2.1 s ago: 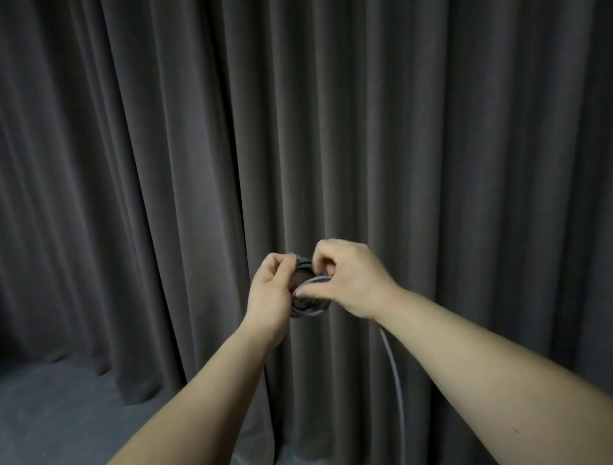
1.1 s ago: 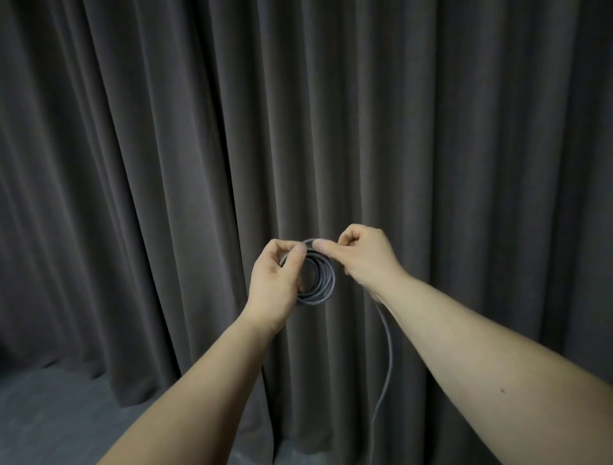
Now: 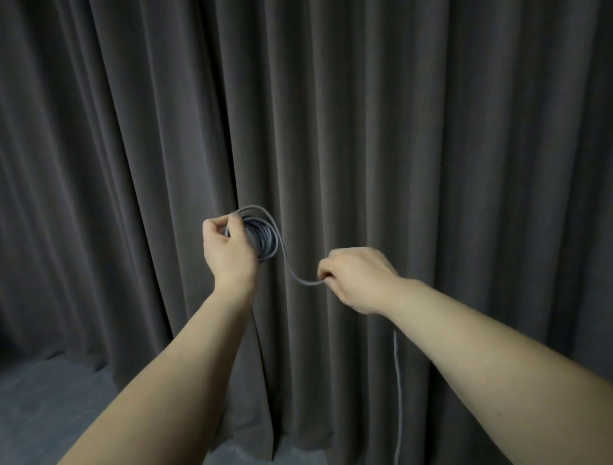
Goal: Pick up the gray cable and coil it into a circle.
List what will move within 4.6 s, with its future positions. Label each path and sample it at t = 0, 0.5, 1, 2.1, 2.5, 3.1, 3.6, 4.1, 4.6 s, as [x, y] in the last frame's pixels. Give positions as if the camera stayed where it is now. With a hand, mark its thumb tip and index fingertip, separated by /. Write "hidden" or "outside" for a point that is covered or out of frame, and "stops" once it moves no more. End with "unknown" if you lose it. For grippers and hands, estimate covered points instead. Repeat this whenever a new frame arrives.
gray braided cable: [259, 237] [278, 244] [257, 259] [252, 266] [274, 264] [260, 268] [271, 257] [305, 270] [306, 262]
left hand: [231, 210]/[235, 217] [254, 218]/[258, 228] [230, 232]/[237, 239] [236, 238]/[238, 245] [260, 236]/[261, 244] [246, 239]/[246, 246] [260, 233]/[259, 239] [277, 234]/[301, 246] [305, 240]/[298, 239]
right hand: [326, 273]/[318, 275] [310, 268]/[308, 266] [341, 252]/[341, 253] [375, 221]/[379, 232] [318, 307]/[323, 305] [357, 226]/[362, 237] [306, 293]/[318, 305] [302, 235]/[315, 241] [317, 232]/[327, 251]

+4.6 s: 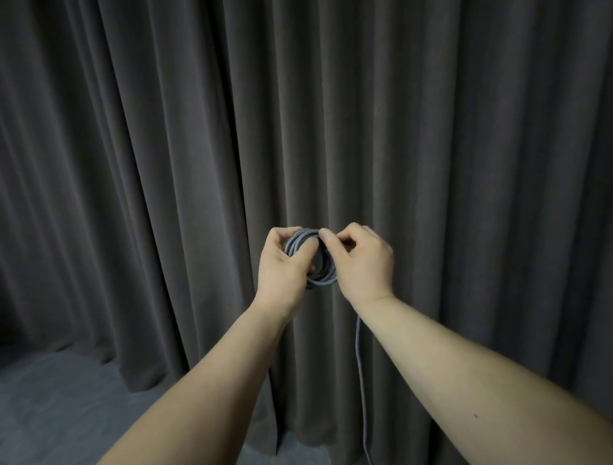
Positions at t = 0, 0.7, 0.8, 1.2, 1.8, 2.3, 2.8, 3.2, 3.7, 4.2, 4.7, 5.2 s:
gray braided cable: [314, 258] [309, 256] [307, 258] [310, 253] [324, 252] [327, 252] [323, 254] [314, 257] [239, 240] [297, 266] [307, 268] [315, 261]
left hand: [313, 236]/[306, 235] [284, 222]/[287, 236] [282, 222]/[283, 238] [292, 224]/[296, 231] [312, 231]/[311, 235] [324, 244]/[325, 250] [331, 244]/[326, 221] [307, 233]/[309, 224] [217, 208]/[220, 206] [283, 234]/[296, 226] [285, 231]/[303, 232] [298, 230]/[306, 221]
right hand: [325, 228]/[335, 247] [290, 285]/[323, 220] [285, 293]/[318, 219] [296, 287]/[325, 216] [334, 244]/[327, 241] [340, 244]/[331, 245] [331, 246]/[326, 252] [316, 250]/[314, 249] [348, 276]/[344, 278] [296, 248]/[293, 250] [323, 252]/[325, 253] [334, 237]/[324, 231]

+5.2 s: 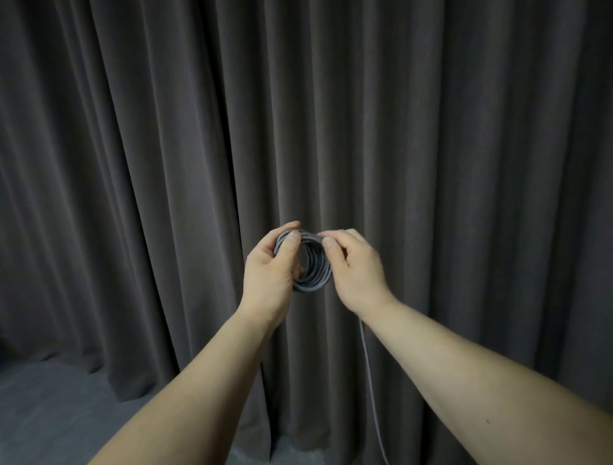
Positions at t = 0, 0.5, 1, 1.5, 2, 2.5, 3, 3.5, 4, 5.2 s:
gray braided cable: [308, 262] [308, 250] [259, 241] [270, 250] [296, 267] [301, 271] [307, 280] [272, 248] [249, 243] [291, 286]
left hand: [292, 232]/[299, 224] [296, 224]/[302, 214] [237, 218]/[239, 210] [259, 228]/[262, 220] [276, 241]/[296, 239] [273, 225]/[307, 235] [289, 236]/[315, 250] [249, 227]/[259, 222] [220, 230]/[228, 227] [271, 245]/[295, 258]
right hand: [326, 239]/[316, 233] [325, 239]/[318, 215] [322, 280]/[318, 268] [280, 277]/[267, 275] [278, 271]/[303, 259] [284, 262]/[308, 257] [306, 249]/[312, 249] [313, 279]/[317, 267] [315, 269]/[312, 269] [296, 293]/[302, 288]

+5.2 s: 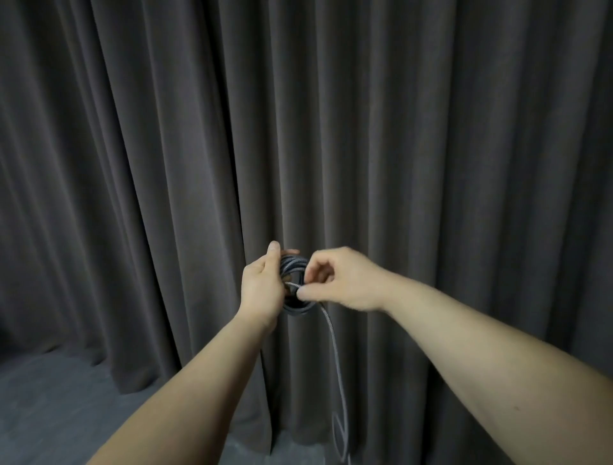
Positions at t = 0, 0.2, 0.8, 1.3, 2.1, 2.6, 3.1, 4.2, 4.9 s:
gray braided cable: [296, 285] [301, 285] [318, 300] [322, 284] [331, 263] [322, 266] [287, 242] [273, 255] [289, 266]
left hand: [274, 241]/[300, 255] [275, 237]/[309, 253] [288, 245]/[327, 271] [294, 239]/[330, 251] [336, 239]/[328, 244] [319, 239]/[316, 243] [274, 214]/[277, 215] [259, 229]/[258, 231] [296, 248]/[281, 243]
right hand: [301, 292]/[307, 287] [305, 277]/[308, 274] [316, 270]/[315, 266] [317, 245]/[316, 247] [356, 214]/[346, 249] [347, 222]/[326, 252] [312, 257]/[312, 266] [337, 240]/[332, 256] [335, 238]/[342, 201]

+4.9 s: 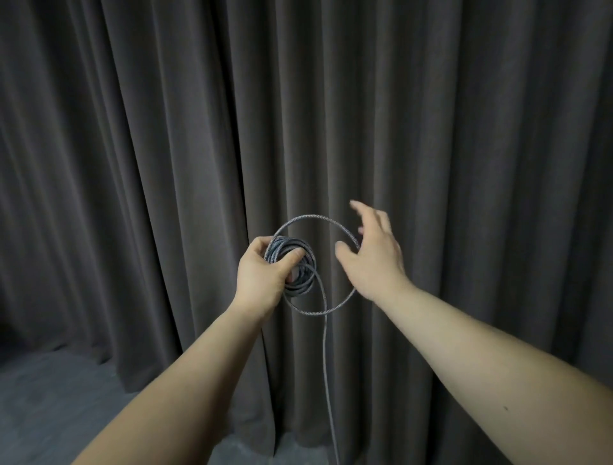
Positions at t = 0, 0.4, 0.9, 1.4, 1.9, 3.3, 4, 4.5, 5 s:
gray braided cable: [295, 267] [303, 270] [311, 274] [305, 265] [303, 267] [320, 265] [326, 265] [327, 253] [315, 251]
left hand: [302, 249]/[287, 244] [305, 248]/[294, 246] [317, 253]/[306, 247] [295, 253]/[297, 243] [292, 261]/[298, 245] [316, 241]/[320, 236] [316, 225]/[321, 245] [325, 232]/[324, 227] [294, 215]/[302, 226]
right hand: [340, 240]/[347, 204] [314, 279]/[318, 224] [321, 251]/[335, 258] [322, 243]/[321, 230] [339, 222]/[350, 246] [339, 214]/[354, 242] [336, 216]/[329, 252] [354, 207]/[328, 251] [334, 219]/[325, 266]

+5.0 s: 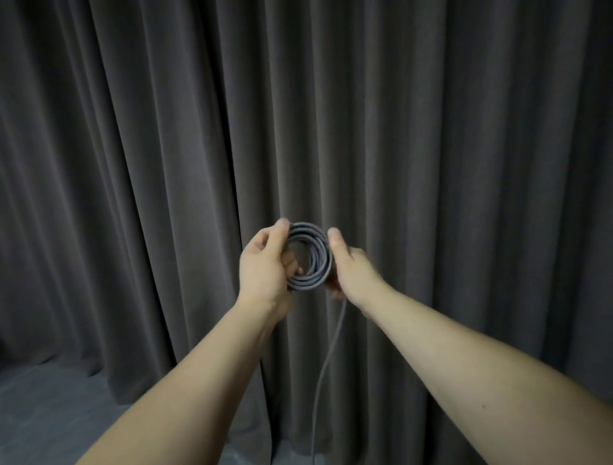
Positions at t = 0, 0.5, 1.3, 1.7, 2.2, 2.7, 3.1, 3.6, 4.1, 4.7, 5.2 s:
gray braided cable: [306, 256] [278, 251] [255, 260] [296, 283] [311, 276] [306, 273] [300, 273] [299, 270] [233, 258] [292, 283] [298, 273]
left hand: [285, 221]/[293, 232] [257, 218]/[260, 226] [246, 230]/[234, 230] [266, 234]/[296, 254] [303, 264]/[307, 248] [313, 269]/[312, 253] [298, 246]/[303, 247] [285, 233]/[302, 244] [205, 226]/[216, 239] [273, 241]/[289, 257] [284, 234]/[295, 249]
right hand: [325, 224]/[317, 271] [322, 258]/[334, 265] [302, 299]/[289, 300] [272, 274]/[306, 259] [304, 240]/[330, 254] [297, 311]/[296, 232] [288, 310]/[292, 228] [311, 228]/[301, 261] [312, 293]/[311, 293] [275, 261]/[307, 260] [309, 232]/[299, 259]

